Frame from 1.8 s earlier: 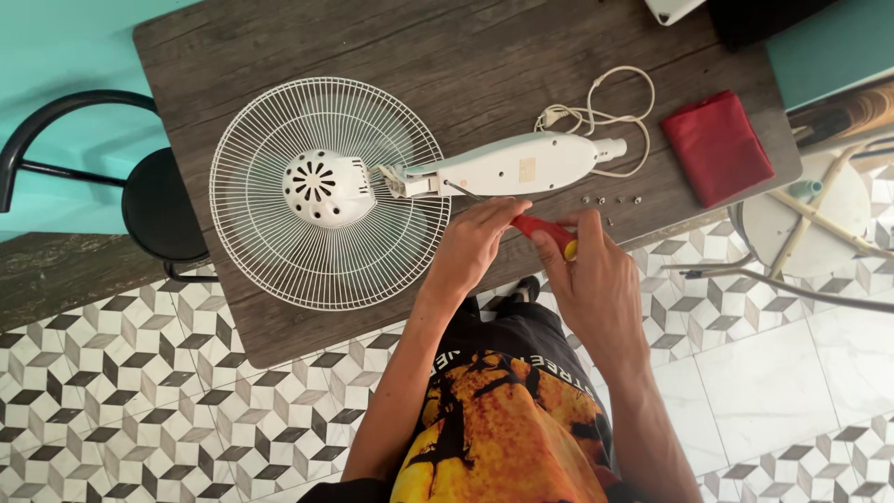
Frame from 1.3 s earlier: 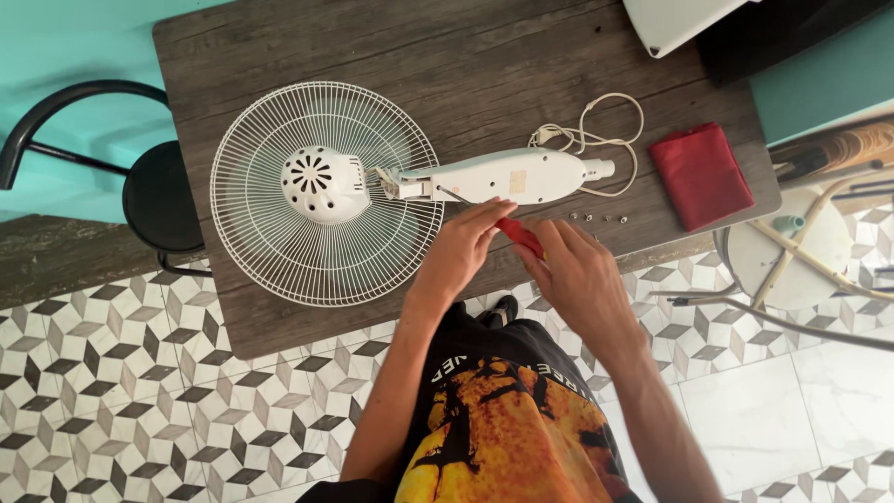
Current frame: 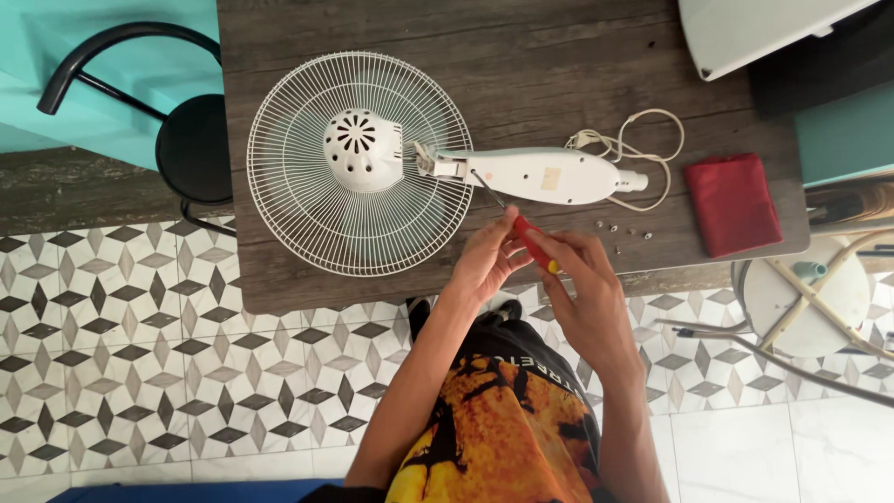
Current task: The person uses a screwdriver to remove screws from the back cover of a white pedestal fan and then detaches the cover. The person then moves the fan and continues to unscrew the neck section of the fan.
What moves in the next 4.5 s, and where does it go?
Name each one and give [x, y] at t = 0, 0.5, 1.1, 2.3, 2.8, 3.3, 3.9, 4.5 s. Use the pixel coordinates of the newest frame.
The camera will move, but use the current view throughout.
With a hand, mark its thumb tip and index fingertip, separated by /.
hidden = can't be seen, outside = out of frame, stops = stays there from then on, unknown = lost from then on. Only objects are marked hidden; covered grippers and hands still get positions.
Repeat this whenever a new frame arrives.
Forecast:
left hand: [507, 213]/[519, 226] [505, 213]/[518, 214] [506, 214]/[522, 207] [518, 217]/[524, 204] [515, 210]/[525, 210] [519, 212]/[522, 223] [517, 216]/[524, 231] [518, 218]/[532, 223]
right hand: [542, 276]/[534, 232] [538, 258]/[570, 239] [541, 259]/[564, 241] [547, 255]/[568, 239] [535, 264]/[567, 243] [536, 266]/[551, 250] [526, 261]/[555, 237] [535, 266]/[542, 248]

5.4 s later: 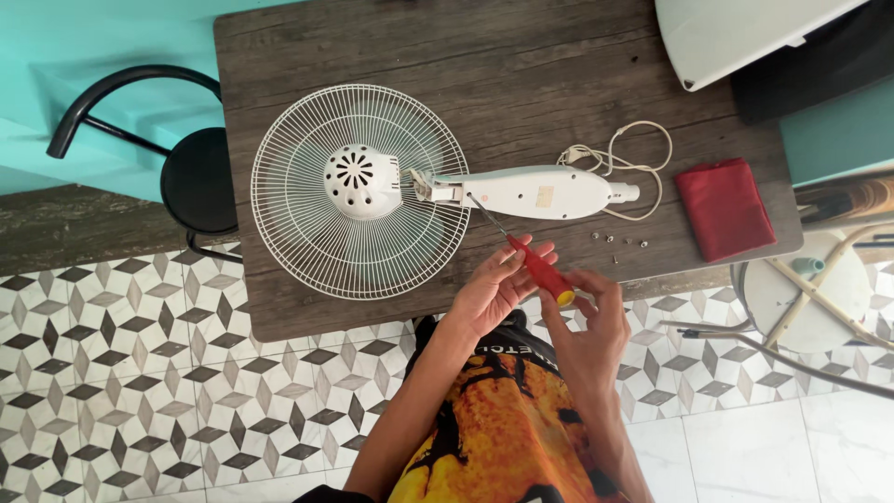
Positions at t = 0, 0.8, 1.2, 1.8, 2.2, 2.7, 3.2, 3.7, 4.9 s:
red-handled screwdriver: [528, 257] [520, 260] [528, 258] [521, 264] [513, 271] [505, 273] [511, 274] [524, 282] [537, 280]
left hand: [515, 250]/[529, 240] [514, 252]/[523, 234] [511, 258]/[524, 240] [507, 264]/[523, 250] [506, 275]/[518, 260] [504, 266]/[521, 260] [504, 271]/[517, 259] [479, 242]/[481, 239] [464, 213]/[462, 180]
right hand: [546, 296]/[577, 272] [549, 311]/[545, 284] [552, 303]/[572, 281] [538, 311]/[564, 292] [535, 317]/[558, 301] [520, 325]/[545, 302] [521, 314]/[540, 297] [545, 322]/[553, 310] [563, 319]/[567, 311]

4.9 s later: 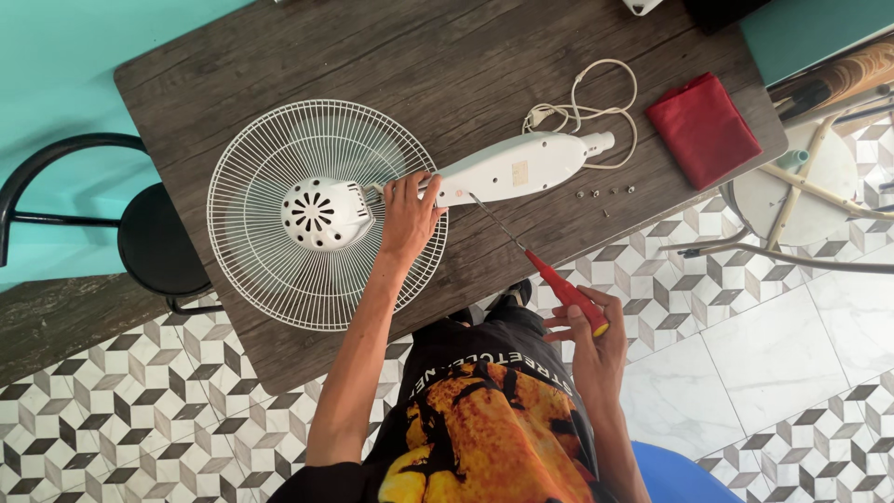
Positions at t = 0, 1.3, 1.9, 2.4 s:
red-handled screwdriver: [542, 268] [624, 235] [650, 214] [656, 221]
left hand: [447, 207]/[437, 176] [502, 202]/[502, 149] stops
right hand: [578, 303]/[579, 292] [657, 270]/[657, 261] [689, 242]/[685, 236] [704, 238]/[700, 234]

